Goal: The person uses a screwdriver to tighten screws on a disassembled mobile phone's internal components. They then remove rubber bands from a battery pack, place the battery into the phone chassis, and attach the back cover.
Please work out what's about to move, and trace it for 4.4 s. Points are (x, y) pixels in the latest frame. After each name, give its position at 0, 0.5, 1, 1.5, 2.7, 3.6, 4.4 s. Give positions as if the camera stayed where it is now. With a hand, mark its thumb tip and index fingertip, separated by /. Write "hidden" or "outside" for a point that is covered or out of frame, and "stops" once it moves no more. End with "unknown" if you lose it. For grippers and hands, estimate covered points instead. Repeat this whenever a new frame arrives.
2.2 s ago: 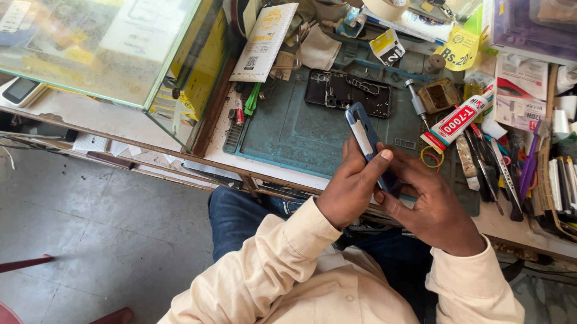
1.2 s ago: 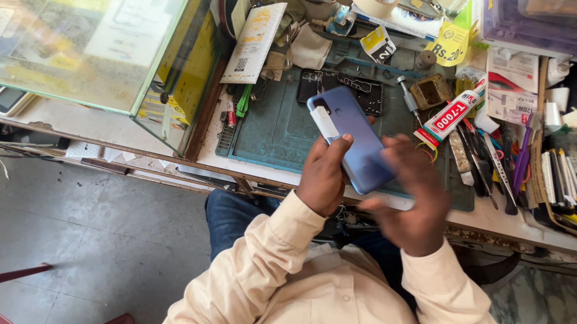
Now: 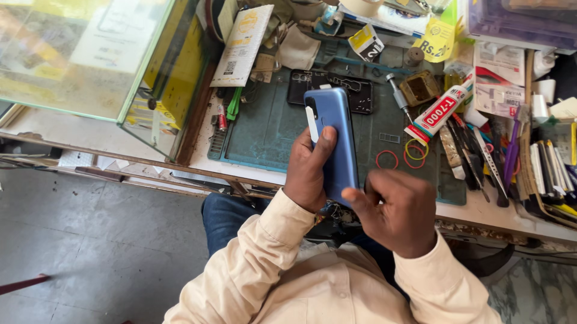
blue smartphone: (333, 144) (342, 158) (354, 170) (366, 178) (354, 150) (328, 147) (309, 145)
left hand: (328, 132)/(340, 127) (344, 148)/(352, 136) (358, 175)/(365, 146) (361, 202)/(346, 168) (348, 151)/(337, 146) (329, 152)/(327, 141) (304, 149)/(306, 137)
right hand: (342, 188)/(379, 202) (345, 175)/(375, 197) (372, 151)/(389, 177) (376, 187)/(406, 187) (356, 154)/(353, 139) (339, 148)/(341, 139) (313, 149)/(321, 142)

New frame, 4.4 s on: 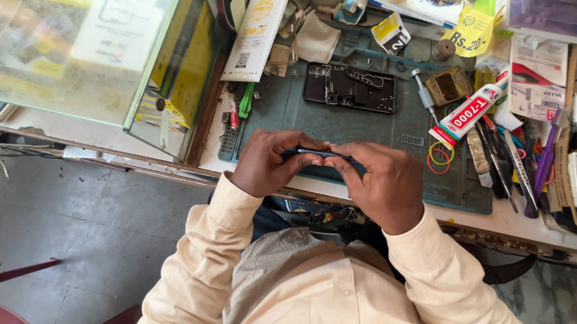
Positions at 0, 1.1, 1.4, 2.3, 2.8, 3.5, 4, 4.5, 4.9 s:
blue smartphone: (325, 155) (382, 165) (380, 164) (367, 164) (390, 158) (389, 169) (351, 150) (344, 151) (332, 149)
left hand: (319, 159)/(322, 146) (379, 169)/(370, 163) (377, 169)/(372, 157) (354, 145)/(355, 152) (369, 166)/(382, 160) (367, 182)/(376, 164) (344, 160)/(348, 141) (351, 156)/(349, 148) (311, 152)/(320, 136)
right hand: (330, 159)/(338, 151) (389, 171)/(385, 154) (387, 170)/(381, 154) (396, 183)/(410, 124) (405, 159)/(410, 141) (392, 183)/(404, 149) (361, 161)/(365, 140) (358, 155)/(364, 147) (355, 155)/(360, 137)

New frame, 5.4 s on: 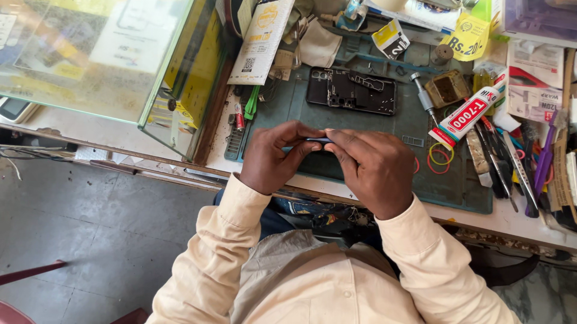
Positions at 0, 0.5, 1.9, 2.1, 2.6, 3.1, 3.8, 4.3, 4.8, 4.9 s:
blue smartphone: (318, 141) (330, 142) (350, 147) (353, 148) (368, 145) (395, 140) (405, 156) (411, 161) stops
left hand: (315, 145)/(318, 135) (315, 146)/(321, 132) (352, 151)/(351, 133) (357, 152)/(356, 138) (353, 147)/(353, 131) (372, 182)/(377, 112) (372, 198)/(381, 129) (372, 205)/(388, 130) stops
right hand: (328, 146)/(332, 133) (340, 154)/(345, 126) (371, 153)/(371, 136) (371, 151)/(372, 138) (384, 154)/(389, 119) (452, 134)/(433, 94) (412, 187)/(442, 102) (416, 193)/(454, 105) (416, 197)/(457, 109) (420, 201)/(461, 106)

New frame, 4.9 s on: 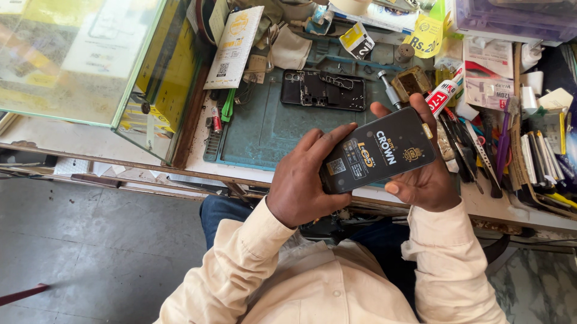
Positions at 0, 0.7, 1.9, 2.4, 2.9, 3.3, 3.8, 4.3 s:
blue smartphone: (378, 150) (372, 154) (314, 132) (327, 140) (322, 141) (356, 146) (355, 134) (303, 146)
left hand: (344, 195)/(351, 122) (345, 197)/(358, 139) (312, 148)/(325, 117) (337, 168)/(331, 118) (351, 163)/(314, 100) (340, 188)/(346, 101) (333, 156)/(315, 95) (300, 131)/(310, 112)
right hand: (389, 186)/(418, 94) (370, 178)/(396, 103) (329, 195)/(342, 159) (327, 199)/(343, 157) (331, 199)/(336, 160) (400, 171)/(374, 152) (386, 163)/(382, 146) (402, 137)/(404, 130)

